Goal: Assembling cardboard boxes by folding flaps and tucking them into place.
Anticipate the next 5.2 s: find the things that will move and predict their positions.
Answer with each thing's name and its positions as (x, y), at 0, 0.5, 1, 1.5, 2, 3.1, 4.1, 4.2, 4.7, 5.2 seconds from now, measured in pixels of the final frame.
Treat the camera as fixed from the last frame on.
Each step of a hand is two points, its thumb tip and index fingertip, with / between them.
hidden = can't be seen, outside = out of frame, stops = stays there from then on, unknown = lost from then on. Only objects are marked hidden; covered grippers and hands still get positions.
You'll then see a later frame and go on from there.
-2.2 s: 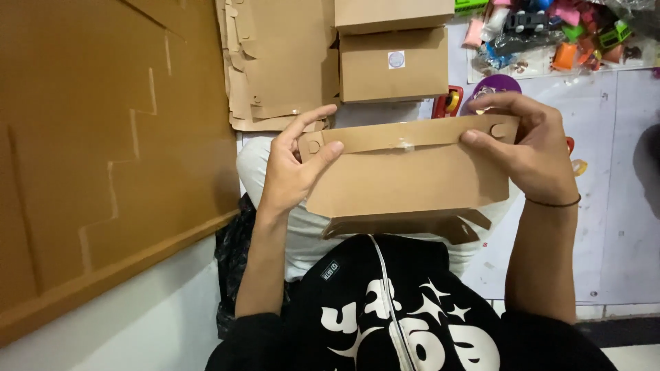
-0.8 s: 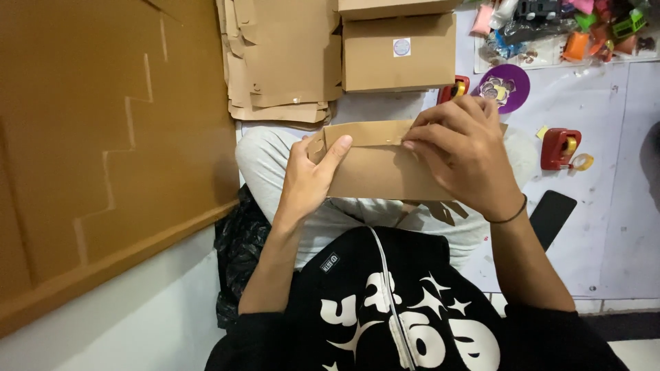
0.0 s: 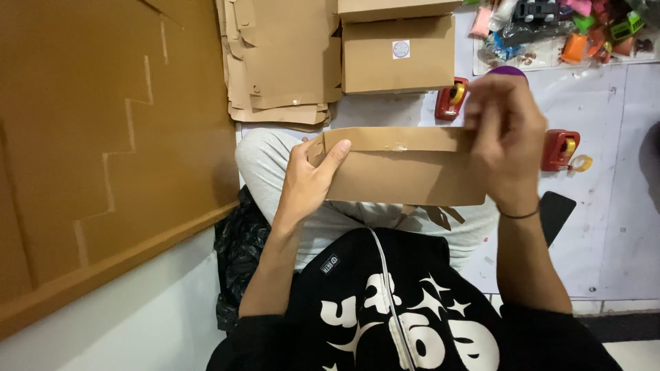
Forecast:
brown foldable cardboard box: (402, 170) (404, 166) (399, 165) (403, 175) (406, 180) (402, 186) (364, 170) stops
left hand: (346, 146)/(350, 148) (340, 141)/(345, 143) (339, 141)/(340, 140) (347, 150)/(349, 153) (357, 143)/(359, 158) (364, 148)/(347, 159) (304, 134)/(303, 121) (304, 132)/(302, 121) (300, 130)/(299, 118) (317, 160)/(327, 176)
right hand: (484, 99)/(471, 88) (555, 105)/(545, 99) (535, 65)/(527, 66) (384, 96)/(388, 106) (370, 151)/(378, 140) (410, 155)/(398, 150) (495, 134)/(496, 111) (495, 130)/(499, 104) (463, 133)/(446, 116) (442, 144)/(438, 153)

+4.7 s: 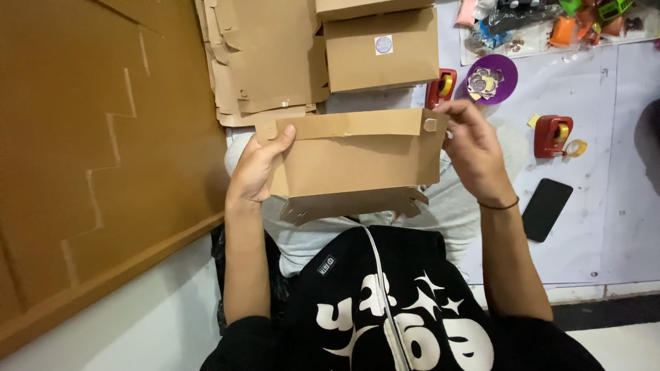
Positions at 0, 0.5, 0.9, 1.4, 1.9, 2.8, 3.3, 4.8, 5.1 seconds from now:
brown foldable cardboard box: (354, 163) (352, 164) (340, 156) (353, 152) (354, 152) (354, 154) (354, 153) (363, 157) (362, 157)
left hand: (288, 129)/(287, 117) (304, 158)/(315, 174) (392, 147)/(381, 142) (391, 157)/(386, 156) (389, 147)/(388, 149) (401, 147)/(393, 142) (401, 154)/(397, 148) (390, 150)/(389, 143) (390, 141)/(382, 146)
right hand: (450, 122)/(433, 106) (429, 135)/(426, 144) (432, 145)/(422, 151) (416, 143)/(414, 142) (405, 141)/(406, 141) (403, 140)/(405, 141) (408, 146)/(406, 136) (398, 150)/(400, 143) (398, 147)/(401, 140)

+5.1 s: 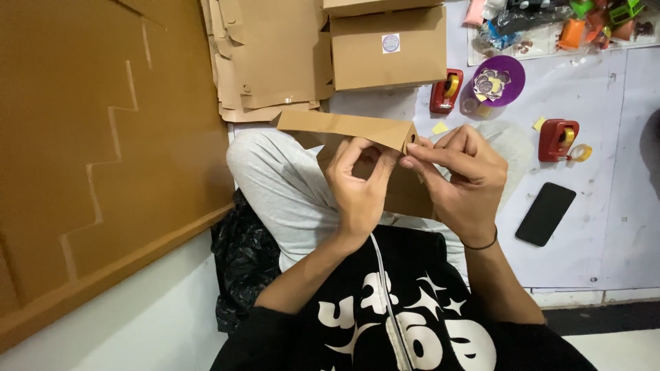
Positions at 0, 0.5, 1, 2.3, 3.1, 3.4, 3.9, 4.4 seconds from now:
brown foldable cardboard box: (369, 160) (365, 154) (363, 149) (407, 143) (374, 111) (389, 101) (401, 108) (414, 114)
left hand: (399, 145)/(390, 150) (409, 148)/(405, 167) (405, 145)/(400, 157) (326, 147)/(314, 117) (348, 159)/(353, 144) (358, 151)/(357, 140) (361, 149)/(356, 140) (358, 149)/(363, 142)
right hand: (407, 151)/(411, 144) (399, 153)/(406, 148) (398, 152)/(414, 118) (479, 146)/(490, 137) (364, 138)/(370, 133) (374, 141)/(377, 137) (377, 143)/(376, 143) (377, 147)/(381, 138)

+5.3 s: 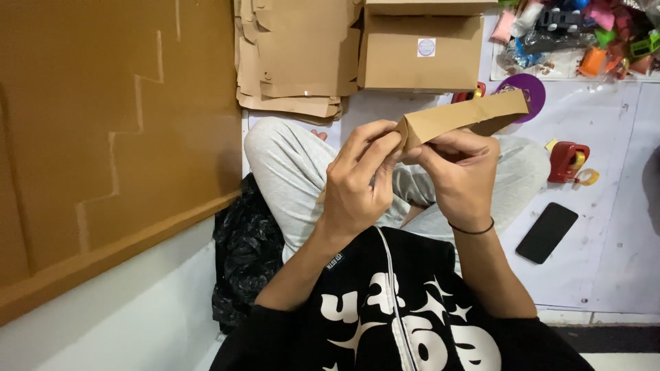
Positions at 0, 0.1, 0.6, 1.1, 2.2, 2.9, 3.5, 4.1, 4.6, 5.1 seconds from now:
brown foldable cardboard box: (459, 122) (457, 120) (434, 116) (458, 102) (435, 152) (447, 154) (434, 153) (444, 145) (430, 143) (428, 151)
left hand: (400, 144)/(405, 139) (400, 146)/(405, 141) (419, 150)/(390, 111) (387, 138)/(379, 106) (366, 115)/(349, 79) (368, 123)/(379, 93) (365, 120)/(369, 96) (369, 145)/(378, 135) (356, 139)/(364, 126) (315, 151)/(355, 134)
right hand: (403, 149)/(412, 142) (403, 149)/(413, 142) (409, 136)/(398, 142) (389, 128)/(388, 130) (533, 111)/(504, 121) (548, 125)/(520, 127) (536, 126)/(509, 136) (551, 118)/(540, 138) (541, 159)/(507, 134) (509, 144)/(507, 161)

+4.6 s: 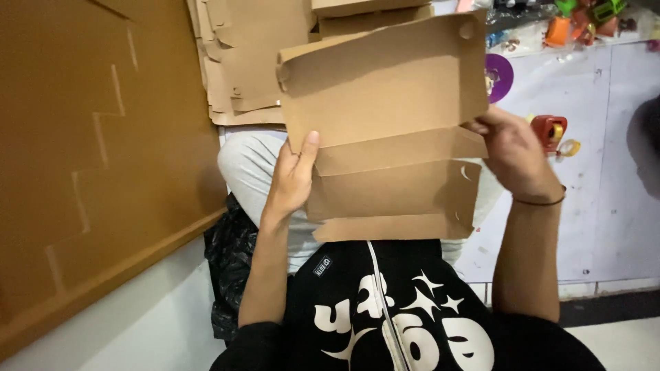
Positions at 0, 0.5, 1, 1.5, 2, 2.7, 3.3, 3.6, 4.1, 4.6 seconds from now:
brown foldable cardboard box: (387, 134) (388, 142) (395, 125) (394, 117) (395, 118) (395, 122) (370, 112) (389, 133) (422, 146) (396, 116)
left hand: (313, 138)/(323, 126) (279, 155)/(317, 134) (323, 146)/(326, 119) (330, 147)/(332, 118) (336, 142)/(348, 139) (333, 141)/(346, 141) (313, 151)/(322, 145) (290, 195)/(250, 155) (334, 156)/(358, 94) (320, 168)/(309, 133)
right hand: (491, 135)/(460, 115) (463, 125)/(464, 142) (507, 136)/(465, 136) (452, 132)/(447, 126) (450, 118)/(451, 113) (448, 121)/(446, 118) (434, 148)/(437, 122) (471, 126)/(456, 114) (401, 103)/(389, 117) (526, 112)/(481, 91)

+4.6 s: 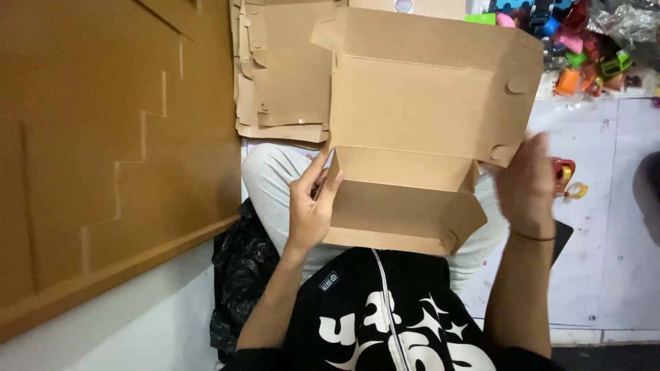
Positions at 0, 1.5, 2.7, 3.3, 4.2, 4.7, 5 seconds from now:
brown foldable cardboard box: (418, 134) (414, 163) (417, 163) (412, 163) (411, 178) (414, 177) (416, 191)
left hand: (341, 177)/(333, 144) (368, 155)/(376, 152) (343, 162)/(341, 113) (334, 145)/(332, 110) (358, 154)/(355, 126) (354, 158)/(358, 144) (358, 164)/(363, 138)
right hand: (543, 138)/(499, 117) (464, 140)/(468, 147) (491, 154)/(509, 176) (509, 136)/(507, 120) (476, 146)/(474, 144) (479, 163)/(477, 143) (478, 165)/(477, 152)

